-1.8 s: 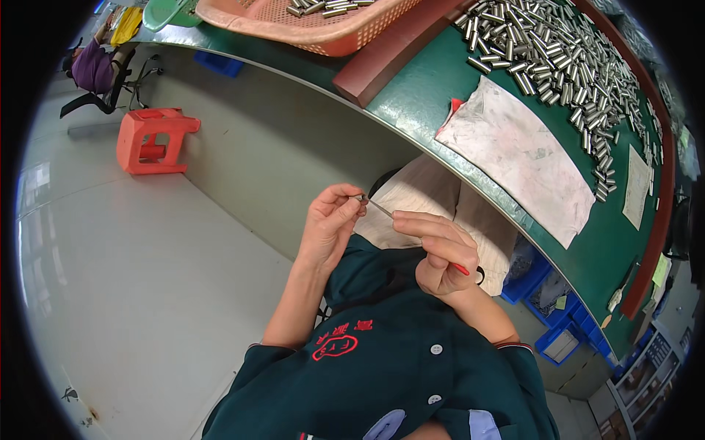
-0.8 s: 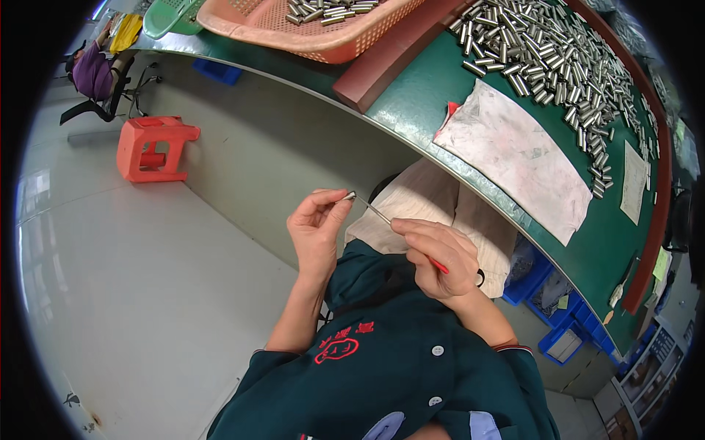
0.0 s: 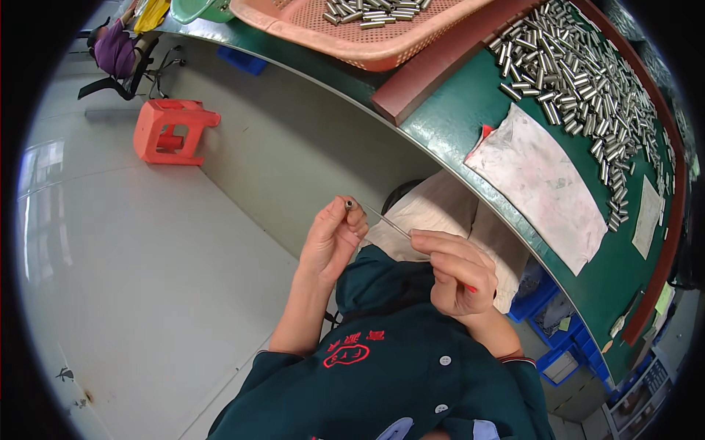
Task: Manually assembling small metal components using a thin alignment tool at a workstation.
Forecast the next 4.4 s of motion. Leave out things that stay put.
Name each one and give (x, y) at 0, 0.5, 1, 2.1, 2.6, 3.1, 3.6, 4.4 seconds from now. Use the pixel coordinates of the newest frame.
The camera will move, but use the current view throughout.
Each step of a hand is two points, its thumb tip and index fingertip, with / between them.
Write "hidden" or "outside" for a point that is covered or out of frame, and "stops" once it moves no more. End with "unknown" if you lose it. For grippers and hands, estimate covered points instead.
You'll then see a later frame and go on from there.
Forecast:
thin metal file with red handle: (416, 242) (413, 251) (404, 237) (591, 250) (589, 256) (593, 264) (592, 263) (591, 254)
small silver metal tube: (349, 205) (360, 204) (359, 181) hidden (536, 189) hidden hidden (373, 203)
left hand: (332, 197)/(349, 208) (344, 200)/(356, 205) (345, 180)/(354, 183) (539, 166)/(538, 163) (533, 193)/(533, 183) (524, 190)/(526, 177) (513, 197)/(519, 184) (362, 188)/(371, 210)
right hand: (422, 258)/(433, 254) (412, 259)/(412, 256) (407, 260)/(407, 251) (612, 270)/(610, 262) (615, 282)/(612, 273) (617, 292)/(612, 278) (618, 289)/(613, 276) (623, 287)/(616, 269)

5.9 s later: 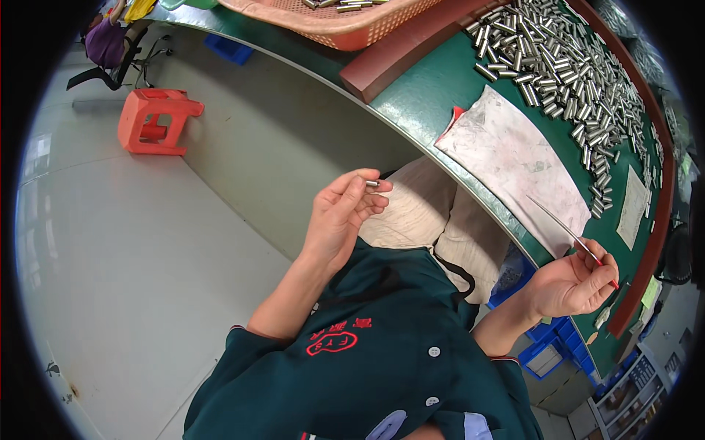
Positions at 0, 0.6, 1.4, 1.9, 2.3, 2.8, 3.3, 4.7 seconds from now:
thin metal file with red handle: (575, 239) (573, 240) (568, 249) (573, 254) (573, 256) (481, 265) (430, 224) (410, 233)
small silver metal tube: (371, 184) (373, 188) (340, 50) hidden hidden hidden hidden hidden
small silver metal tube: hidden hidden hidden hidden hidden (366, 168) (372, 186) (363, 190)
left hand: (355, 176)/(375, 173) (374, 194)/(385, 164) (330, 75)/(336, 6) (496, 58)/(502, 51) (518, 98)/(527, 96) (355, 171)/(358, 168) (362, 189)/(365, 185) (349, 187)/(360, 186)
right hand: (611, 276)/(603, 256) (609, 278)/(600, 259) (593, 269)/(590, 261) (586, 267)/(587, 265) (585, 268)/(587, 266) (477, 283)/(493, 284) (436, 234)/(434, 228) (395, 250)/(418, 238)

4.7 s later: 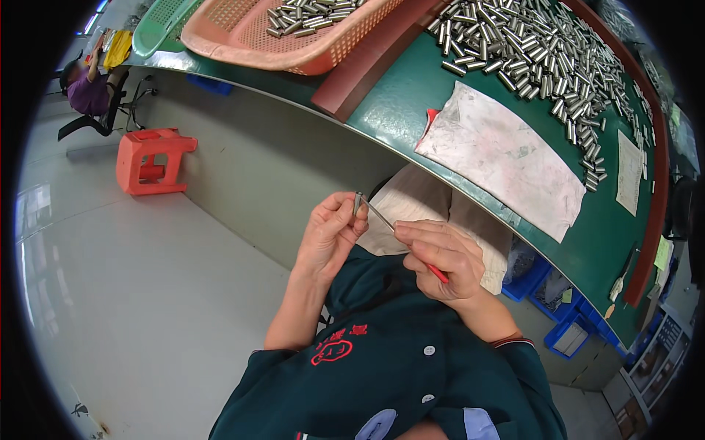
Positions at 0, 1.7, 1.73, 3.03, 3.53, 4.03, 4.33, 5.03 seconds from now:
thin metal file with red handle: (404, 239) (409, 244) (409, 245) (405, 243) (400, 245) (410, 262) (418, 231) (410, 225)
small silver metal tube: (357, 203) (358, 206) (359, 205) (358, 206) (349, 203) (351, 200) (345, 198) (342, 198)
left hand: (343, 203)/(353, 200) (347, 203)/(355, 200) (346, 202)/(354, 199) (347, 208)/(348, 200) (338, 208)/(337, 200) (339, 201)/(340, 195) (332, 198)/(337, 193) (328, 200)/(334, 192)
right hand: (393, 257)/(411, 242) (412, 252)/(425, 249) (414, 252)/(424, 248) (398, 258)/(413, 248) (389, 270)/(407, 254) (402, 277)/(411, 267) (431, 246)/(444, 242) (426, 237)/(435, 235)

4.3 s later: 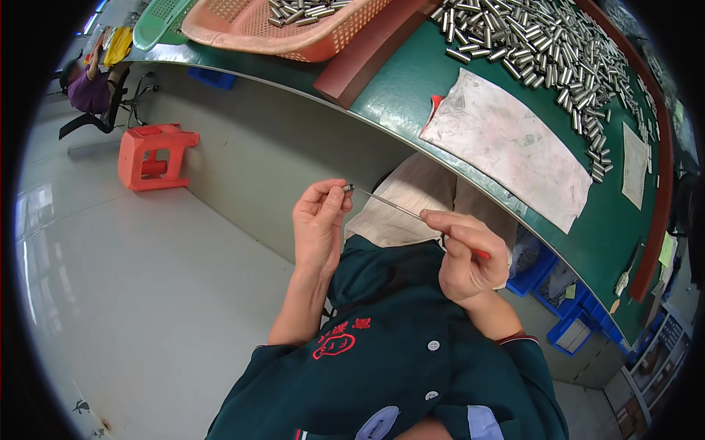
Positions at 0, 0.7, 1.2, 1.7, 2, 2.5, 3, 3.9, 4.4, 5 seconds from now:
thin metal file with red handle: (422, 219) (414, 213) (407, 218) (406, 223) (405, 225) (394, 230) (396, 230) (522, 254) (582, 204) (577, 205)
small silver metal tube: (347, 188) (344, 188) (346, 187) (349, 191) (350, 192) (349, 183) (349, 181) (414, 161) (456, 135) hidden
left hand: (334, 188)/(339, 183) (330, 189)/(336, 182) (332, 189)/(337, 183) (335, 187)/(346, 185) (335, 188)/(346, 186) (332, 184)/(342, 180) (336, 188)/(339, 179) (389, 164)/(399, 154) (443, 132)/(444, 117) (449, 118)/(448, 113)
right hand: (435, 235)/(449, 230) (430, 226)/(439, 224) (416, 236)/(422, 228) (406, 251)/(423, 238) (400, 249)/(416, 236) (398, 260)/(400, 251) (399, 273)/(404, 256) (518, 306)/(541, 280) (599, 256)/(600, 234) (597, 243)/(598, 224)

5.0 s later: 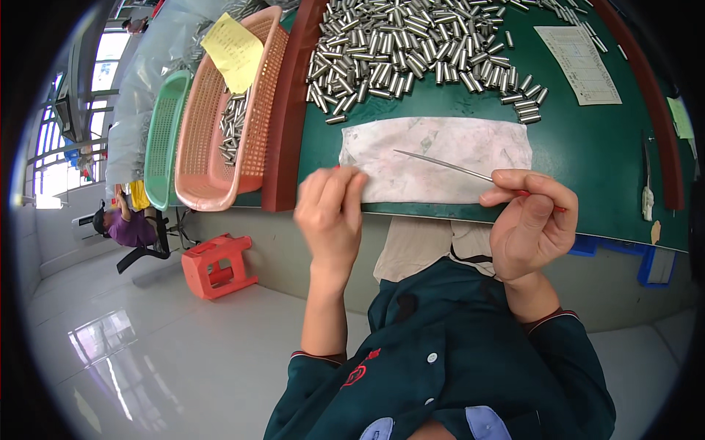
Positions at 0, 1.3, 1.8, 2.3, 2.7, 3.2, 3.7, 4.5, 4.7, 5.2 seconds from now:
thin metal file with red handle: (483, 177) (490, 151) (489, 154) (480, 197) (391, 245) (385, 247) (398, 229) (380, 246) (372, 263) (372, 266)
small silver metal tube: hidden (338, 233) (344, 231) (347, 234) (347, 248) (349, 251) (343, 256) stops
left hand: (336, 183)/(333, 181) (329, 240)/(337, 231) (335, 239)/(341, 231) (337, 239)/(343, 234) (337, 252)/(343, 248) (339, 255)/(343, 252) (333, 260)/(340, 255) (336, 259)/(340, 254) (332, 259)/(341, 257) (335, 255)/(344, 260)
right hand: (536, 198)/(526, 177) (566, 177)/(544, 148) (567, 180)/(543, 148) (557, 231)/(529, 201) (413, 248)/(420, 243) (403, 244)/(408, 241) (418, 235)/(426, 235) (399, 242)/(404, 239) (392, 264)/(394, 270) unknown

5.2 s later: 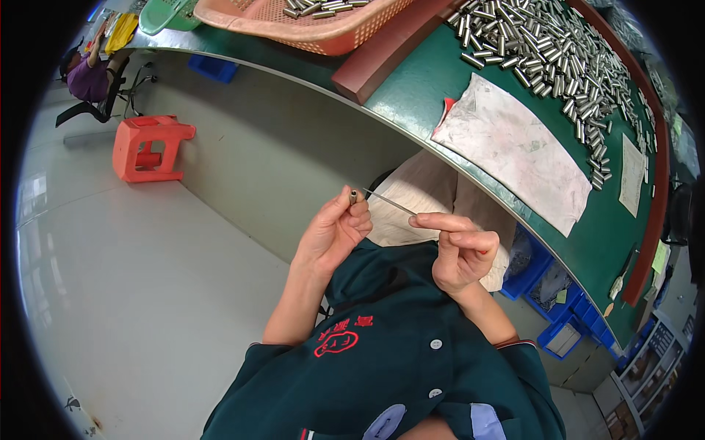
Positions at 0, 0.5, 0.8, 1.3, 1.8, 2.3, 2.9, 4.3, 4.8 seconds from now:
thin metal file with red handle: (414, 224) (413, 227) (433, 224) (430, 231) (423, 234) (442, 227) (457, 227) (572, 218) (575, 225)
small silver metal tube: (354, 197) (359, 197) (349, 198) (363, 202) (367, 201) (360, 201) (374, 210) (411, 140) hidden
left hand: (343, 188)/(352, 199) (345, 185)/(355, 204) (334, 183)/(346, 197) (348, 194)/(358, 198) (351, 196)/(359, 200) (346, 192)/(354, 200) (363, 208)/(363, 206) (399, 148)/(396, 111) (457, 9)/outside

